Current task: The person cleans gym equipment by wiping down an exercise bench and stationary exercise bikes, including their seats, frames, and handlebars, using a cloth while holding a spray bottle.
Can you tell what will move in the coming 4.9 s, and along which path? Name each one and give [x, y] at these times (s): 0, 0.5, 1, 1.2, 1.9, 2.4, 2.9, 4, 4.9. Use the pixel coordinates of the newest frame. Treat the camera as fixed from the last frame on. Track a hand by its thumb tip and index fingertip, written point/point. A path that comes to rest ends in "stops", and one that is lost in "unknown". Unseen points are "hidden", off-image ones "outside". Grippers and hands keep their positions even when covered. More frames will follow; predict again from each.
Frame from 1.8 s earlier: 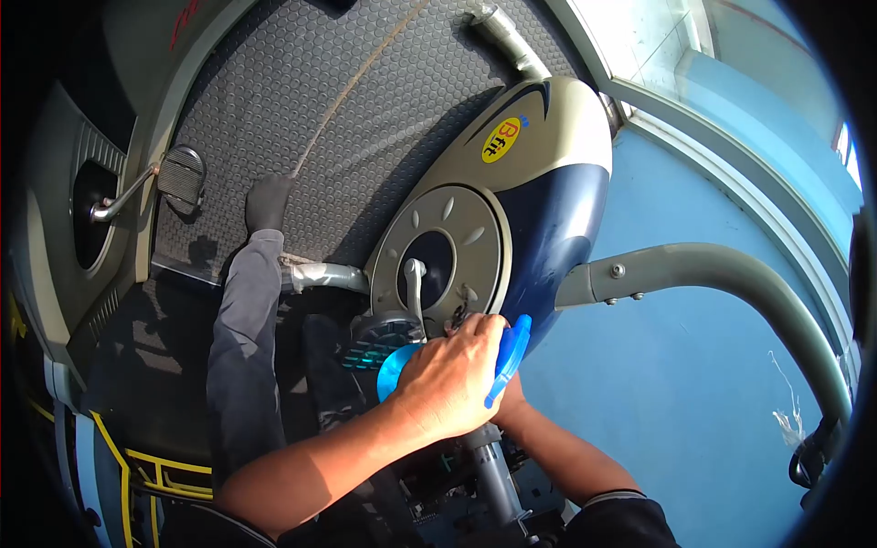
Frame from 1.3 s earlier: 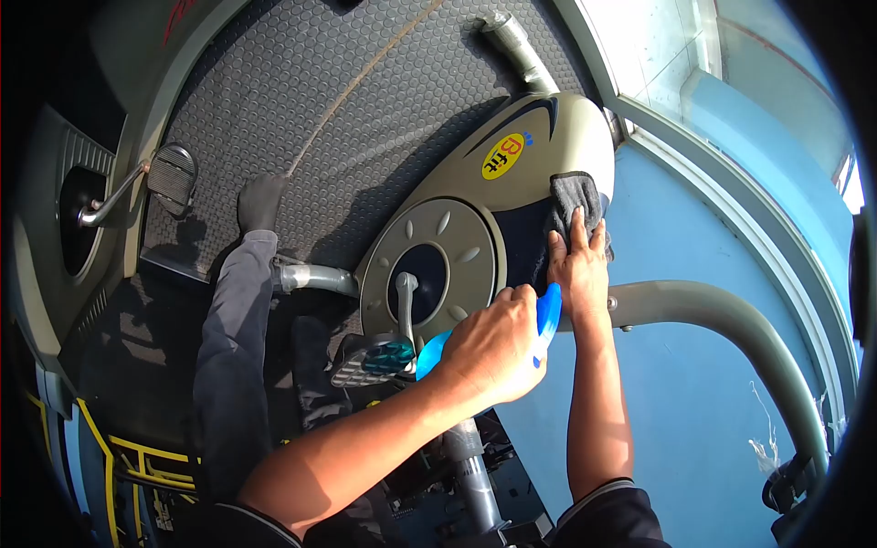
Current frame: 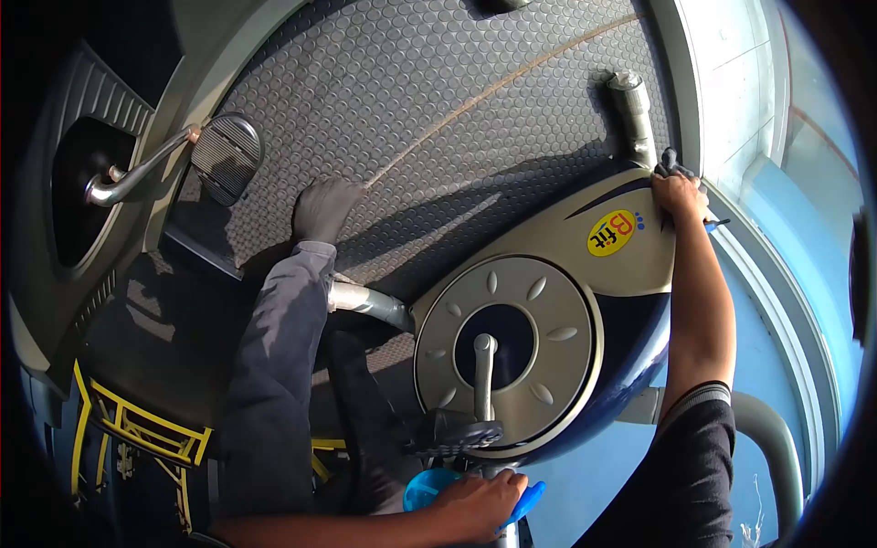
blue spray bottle: [459, 496] [468, 501] [442, 494] [433, 497] [436, 490] [401, 483] [389, 482] [382, 488] [380, 485]
gray and blue cloth: [674, 175] [656, 177] [514, 227] [669, 155] [607, 271] [545, 235] [543, 261] [441, 339] [458, 273]
black studded bike pedal with crank: [455, 433] [455, 433] [455, 433] [455, 433] [455, 433] [455, 433] [455, 433] [381, 336] [385, 320]
left hand: [497, 525]/[515, 484] [505, 526]/[523, 490] [491, 514]/[501, 493] [476, 515]/[493, 492] [475, 514]/[487, 497] [450, 514]/[462, 496] [439, 513]/[448, 496] [342, 198]/[350, 187] [343, 199]/[349, 187]
right hand: [652, 179]/[668, 174] [634, 181]/[651, 171] [492, 242]/[499, 237] [659, 162]/[666, 168] [571, 295]/[592, 269] [512, 253]/[524, 233] [516, 291]/[523, 264] [391, 373]/[393, 341] [433, 323]/[434, 309]

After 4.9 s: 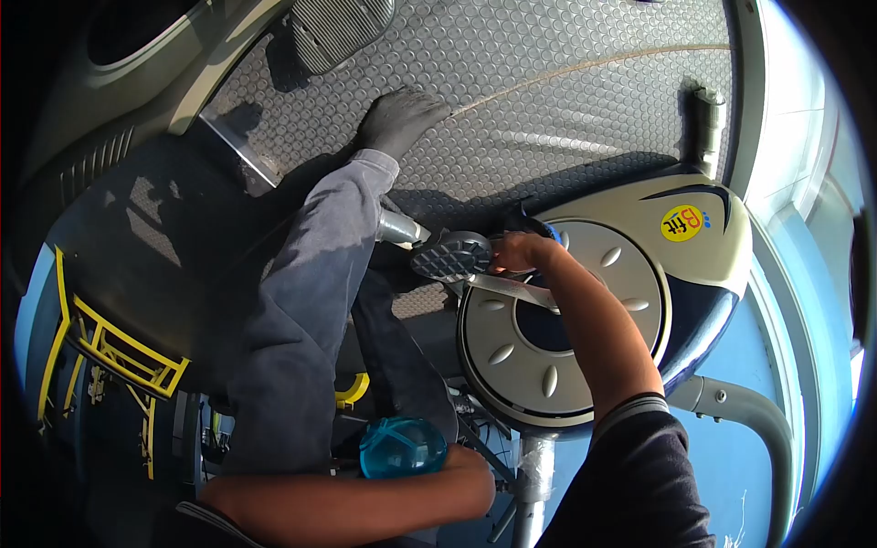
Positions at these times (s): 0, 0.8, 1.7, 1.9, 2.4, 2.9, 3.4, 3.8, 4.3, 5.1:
blue spray bottle: [404, 449] [429, 506] outside outside outside outside outside outside hidden hidden
gray and blue cloth: [526, 227] [577, 499] outside outside outside outside hidden hidden hidden hidden
black studded bike pedal with crank: [452, 256] [454, 274] stops
left hand: [431, 116]/[439, 107] [466, 507]/[492, 471] outside outside outside outside unknown
right hand: [491, 274]/[489, 260] [588, 503]/[579, 482] outside outside outside outside unknown

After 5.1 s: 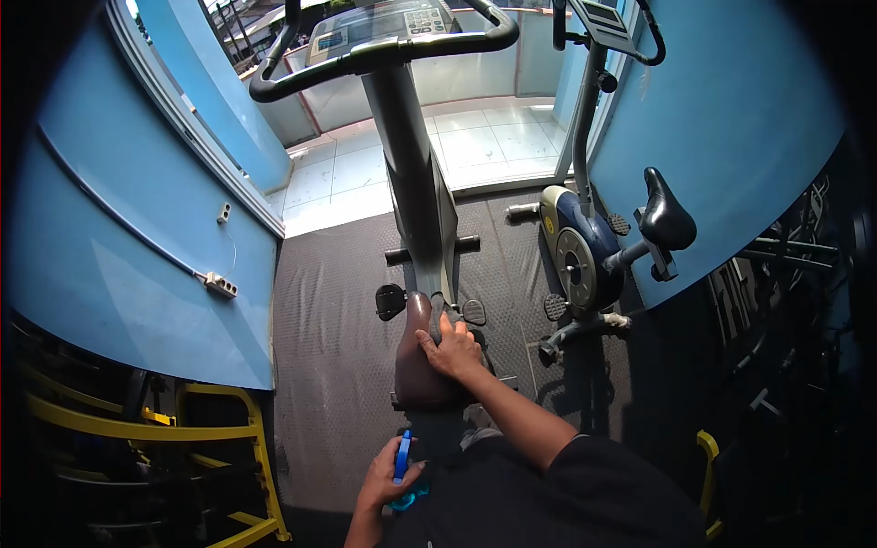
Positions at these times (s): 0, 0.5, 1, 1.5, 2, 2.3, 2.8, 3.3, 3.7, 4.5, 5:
blue spray bottle: [401, 477] [365, 435] [359, 430] [336, 428] [315, 423] [320, 427] [328, 421] [359, 404] [348, 365] [322, 346] [376, 350]
gray and blue cloth: [443, 318] [476, 373] [502, 461] [429, 385] [428, 387] [407, 290] [423, 421] [456, 368] [461, 381] [333, 456] [455, 365]
left hand: [424, 468]/[410, 443] [382, 438]/[384, 407] [368, 434]/[387, 409] [349, 431]/[358, 405] [330, 421]/[334, 397] [336, 427]/[340, 402] [344, 423]/[352, 400] [372, 404]/[386, 384] [356, 372]/[378, 362] [328, 354]/[354, 354] [378, 352]/[396, 348]
right hand: [418, 334]/[445, 313] [462, 366]/[467, 371] [499, 455]/[505, 455] [385, 391]/[405, 362] [395, 401]/[413, 374] [400, 303]/[415, 293] [389, 439]/[395, 432] [428, 381]/[455, 370] [431, 379]/[461, 386] [332, 462]/[349, 464] [446, 360]/[453, 356]

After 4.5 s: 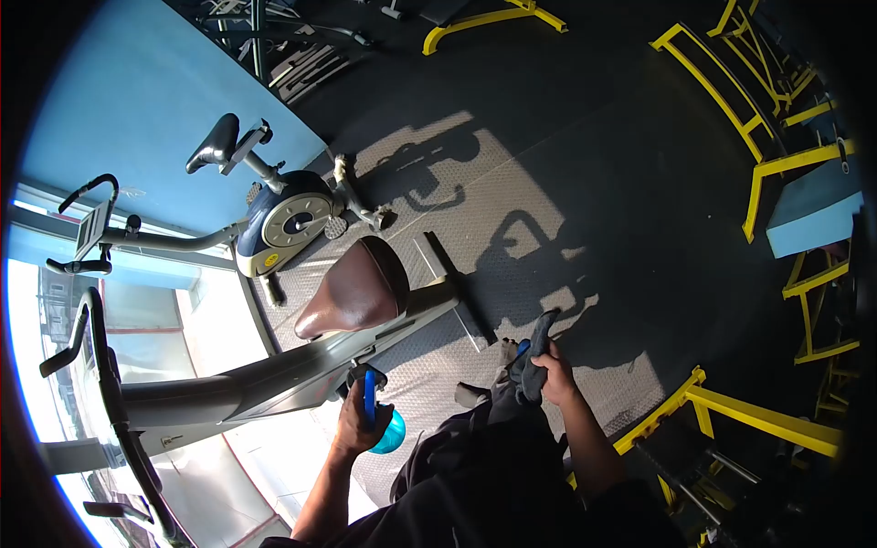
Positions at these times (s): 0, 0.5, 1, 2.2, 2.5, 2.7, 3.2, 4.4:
blue spray bottle: [380, 418] [401, 372] [398, 388] [371, 442] [352, 479] [322, 481] [256, 475] [267, 499]
gray and blue cloth: [529, 363] [398, 292] [426, 302] [351, 329] [244, 373] [263, 363] [226, 410] [205, 437]
left hand: [390, 410]/[371, 378] [403, 370]/[393, 353] [396, 391]/[395, 369] [379, 440]/[358, 424] [351, 477]/[340, 464] [318, 476]/[312, 466] [258, 471]/[241, 465] [263, 490]/[251, 492]
right hand: [535, 360]/[530, 342] [394, 302]/[391, 298] [416, 313]/[437, 300] [358, 337]/[357, 325] [240, 393]/[234, 376] [261, 389]/[255, 370] [222, 395]/[223, 394] [201, 449]/[193, 440]

